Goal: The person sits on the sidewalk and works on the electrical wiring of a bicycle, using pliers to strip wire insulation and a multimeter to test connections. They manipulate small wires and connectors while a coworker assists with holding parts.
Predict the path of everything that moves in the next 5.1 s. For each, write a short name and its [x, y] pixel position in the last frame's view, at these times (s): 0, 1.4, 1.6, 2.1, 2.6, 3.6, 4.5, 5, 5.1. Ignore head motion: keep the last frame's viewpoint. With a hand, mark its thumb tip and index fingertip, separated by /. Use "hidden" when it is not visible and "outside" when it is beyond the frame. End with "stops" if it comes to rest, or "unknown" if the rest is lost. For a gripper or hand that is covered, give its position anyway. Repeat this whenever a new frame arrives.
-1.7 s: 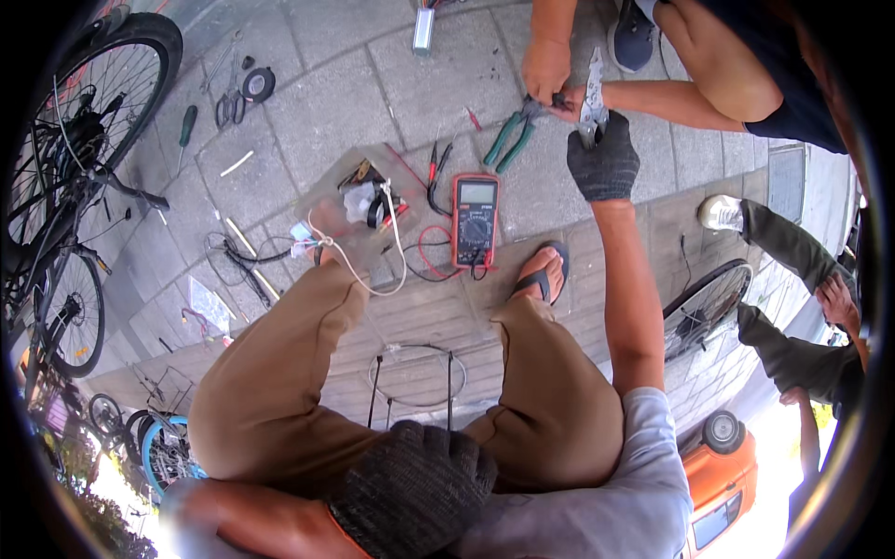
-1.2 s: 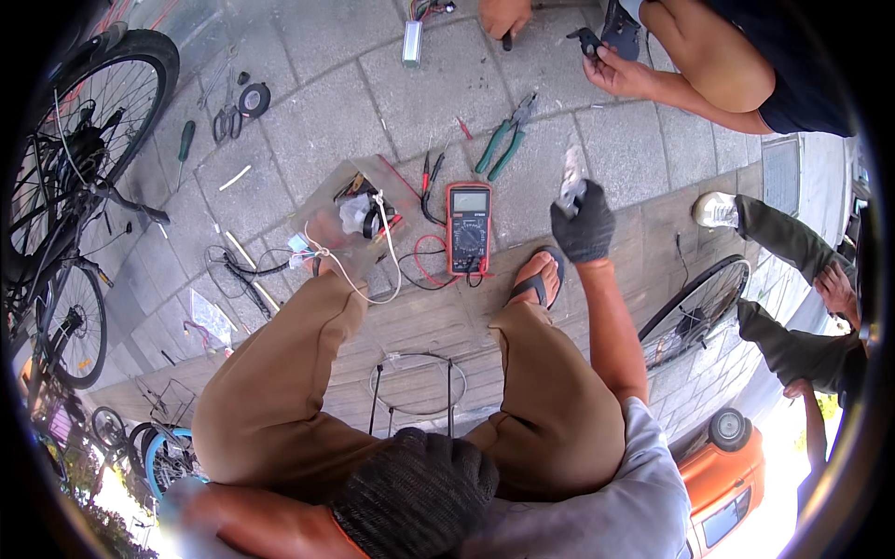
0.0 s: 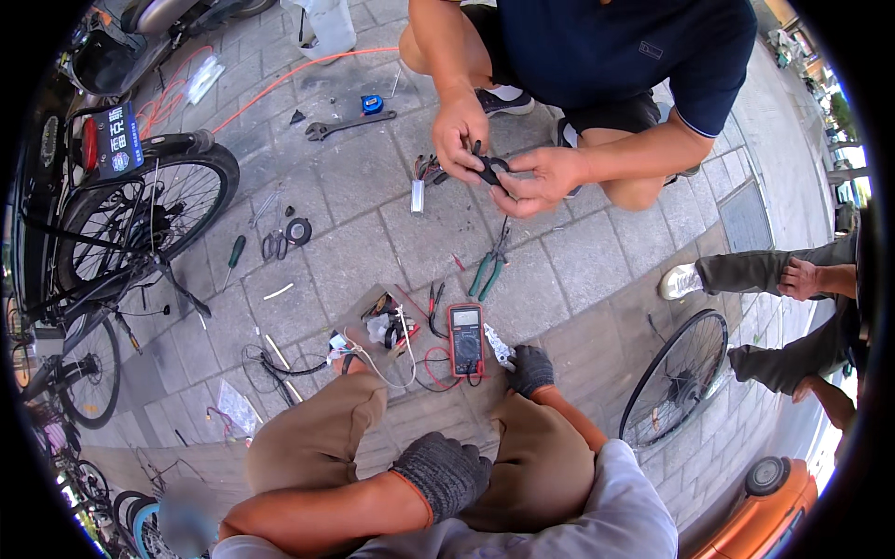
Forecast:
silver wire stripper pliers: [501, 349] [519, 356] [532, 349] [591, 348] [609, 360] [518, 340] [516, 343] [503, 362] [502, 357]
black thumb throttle with cable: [491, 170] [491, 170] [491, 170] [491, 170] [545, 318] [418, 359] [433, 366] [464, 331] [434, 343]
left hand: [470, 482]/[468, 470] [473, 493]/[462, 477] [475, 483]/[467, 467] [527, 304]/[514, 298] [544, 281]/[530, 281] [442, 311]/[424, 281] [438, 317]/[428, 287] [428, 303]/[430, 269] [432, 302]/[434, 269]
right hand: [510, 367]/[515, 353] [517, 368]/[526, 355] [529, 357]/[535, 345] [573, 359]/[584, 349] [590, 376]/[600, 369] [541, 394]/[554, 345] [540, 395]/[551, 343] [493, 417]/[487, 380] [496, 417]/[493, 380]

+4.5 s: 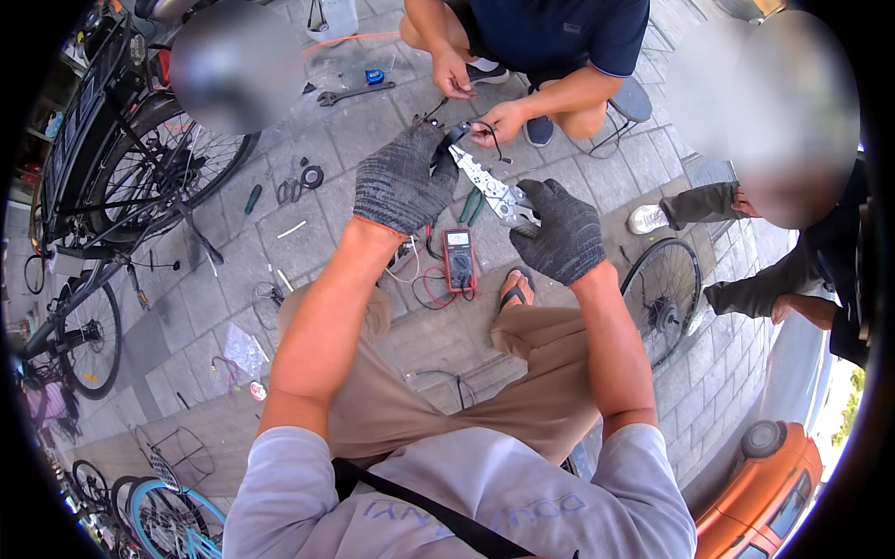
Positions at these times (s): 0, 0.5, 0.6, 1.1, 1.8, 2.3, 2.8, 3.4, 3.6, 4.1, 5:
silver wire stripper pliers: [499, 194] [502, 209] [497, 205] [494, 208] [481, 209] [499, 206] [489, 219] [472, 194] [484, 208] [505, 228] [505, 228]
black thumb throttle with cable: [449, 140] [441, 135] [434, 136] [440, 139] [432, 132] [381, 109] [401, 117] [404, 138] [410, 139] [426, 149] [442, 146]
left hand: [445, 157]/[438, 140] [438, 151]/[439, 131] [441, 150]/[442, 132] [440, 151]/[441, 133] [434, 145]/[430, 127] [385, 123]/[382, 107] [409, 127]/[407, 111] [415, 139]/[411, 120] [419, 139]/[414, 122] [424, 145]/[427, 134] [436, 136]/[438, 129]
right hand: [523, 230]/[523, 185] [490, 245]/[482, 227] [492, 243]/[486, 224] [504, 238]/[501, 217] [489, 237]/[499, 203] [511, 240]/[523, 201] [489, 232]/[502, 226] [473, 215]/[487, 203] [482, 230]/[503, 219] [478, 141]/[472, 137] [462, 132]/[456, 131]

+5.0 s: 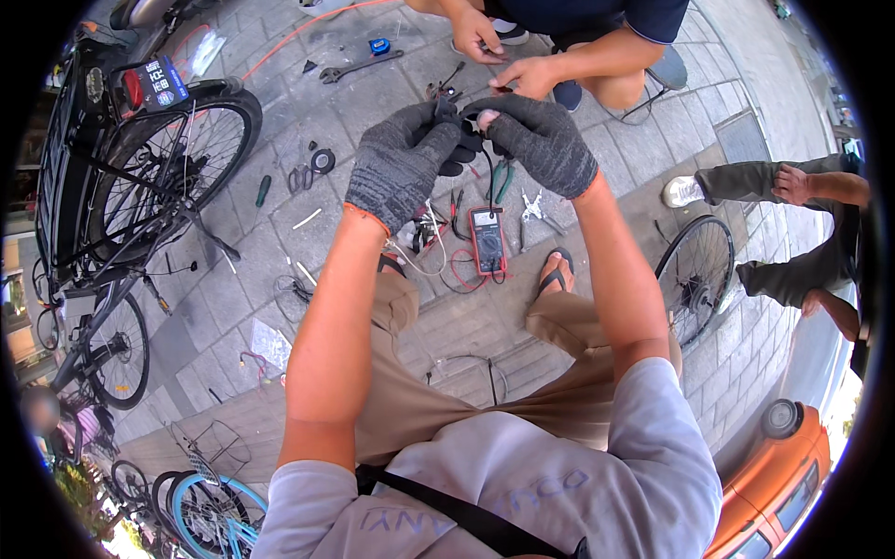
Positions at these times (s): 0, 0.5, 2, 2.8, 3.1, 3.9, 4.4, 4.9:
black thumb throttle with cable: [461, 129] [472, 135] [436, 112] [474, 108] [505, 111] [501, 108] [494, 101] [498, 99]
left hand: [455, 126]/[457, 115] [455, 126]/[462, 124] [429, 115]/[423, 93] [470, 118]/[467, 86] [493, 110]/[494, 81] [496, 100]/[500, 88] [485, 98]/[493, 87] [484, 99]/[496, 84]
right hand: [487, 121]/[479, 116] [490, 114]/[479, 125] [492, 157]/[496, 153] [510, 93]/[498, 116] [520, 119]/[513, 131] [518, 112]/[510, 122] [513, 110]/[508, 121] [525, 104]/[514, 115]

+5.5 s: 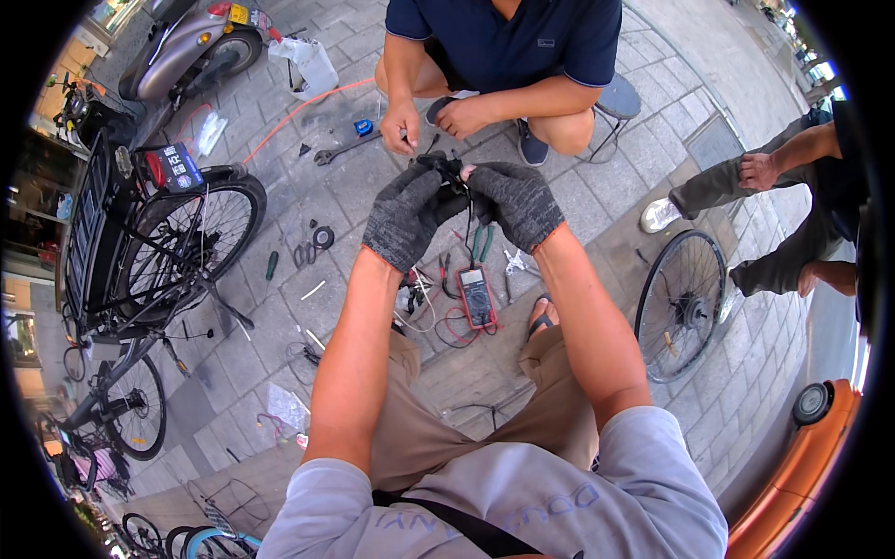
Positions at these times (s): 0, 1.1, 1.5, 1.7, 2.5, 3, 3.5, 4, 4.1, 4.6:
black thumb throttle with cable: [446, 170] [475, 160] [485, 155] [488, 152] [492, 149] [496, 157] [515, 152] [527, 150] [516, 142] [498, 149]
left hand: [432, 177]/[445, 160] [458, 163]/[470, 148] [472, 160]/[483, 148] [474, 158]/[485, 147] [480, 154]/[489, 142] [491, 153]/[501, 149] [488, 165]/[500, 153] [506, 164]/[520, 154] [496, 164]/[507, 149] [480, 151]/[495, 138]
right hand: [469, 168]/[468, 185] [498, 157]/[495, 165] [509, 154]/[506, 157] [510, 153]/[504, 157] [513, 153]/[508, 156] [519, 153]/[513, 158] [522, 154]/[514, 155] [526, 152]/[518, 154] [524, 149]/[515, 152] [525, 143]/[517, 150]

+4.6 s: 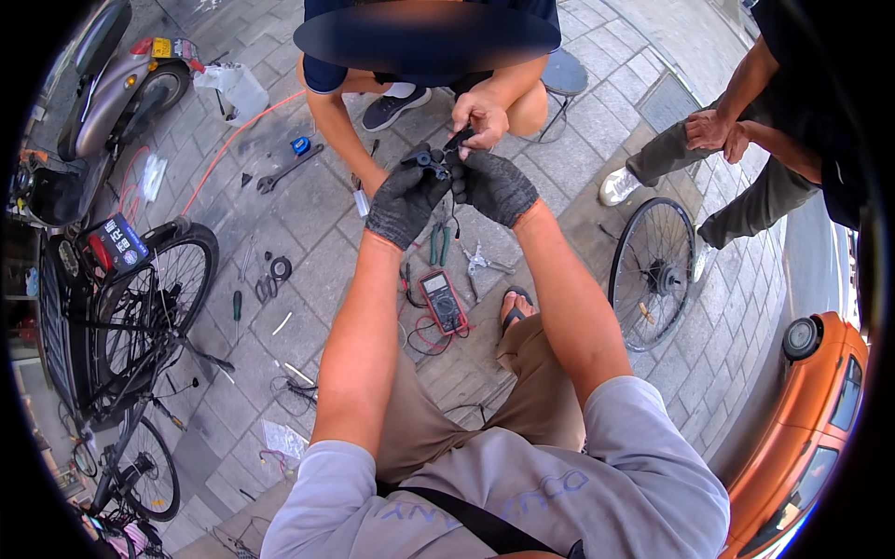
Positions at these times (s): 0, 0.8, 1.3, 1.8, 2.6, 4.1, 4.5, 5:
black thumb throttle with cable: [436, 165] [428, 165] [429, 168] [418, 160] [347, 174] stops
left hand: [417, 170]/[432, 150] [414, 173]/[425, 148] [415, 173]/[422, 154] [411, 168]/[420, 152] [346, 216]/[347, 203] [442, 272]/[448, 257] stops
right hand: [465, 150]/[458, 159] [460, 161]/[448, 160] [457, 164]/[444, 161] [457, 159]/[444, 157] [434, 198]/[434, 186] [410, 308]/[400, 291] stops

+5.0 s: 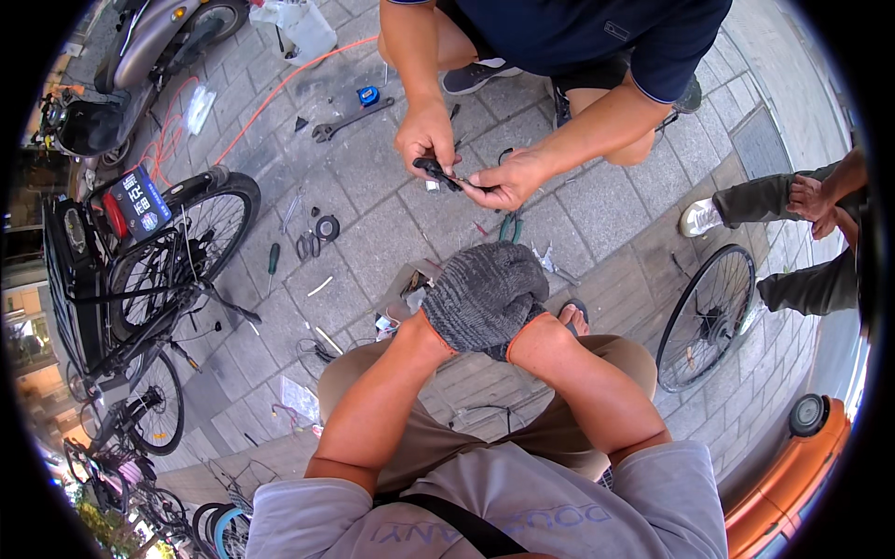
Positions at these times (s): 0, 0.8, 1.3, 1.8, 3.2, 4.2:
left hand: [524, 306]/[535, 291] [520, 305]/[534, 290] [521, 305]/[534, 292] [524, 306]/[534, 293] [366, 184]/[366, 164] [238, 304]/[228, 265]
right hand: [469, 319]/[460, 297] [463, 317]/[454, 298] [464, 314]/[454, 296] [465, 317]/[455, 300] [528, 281]/[538, 275] [467, 258]/[477, 255]

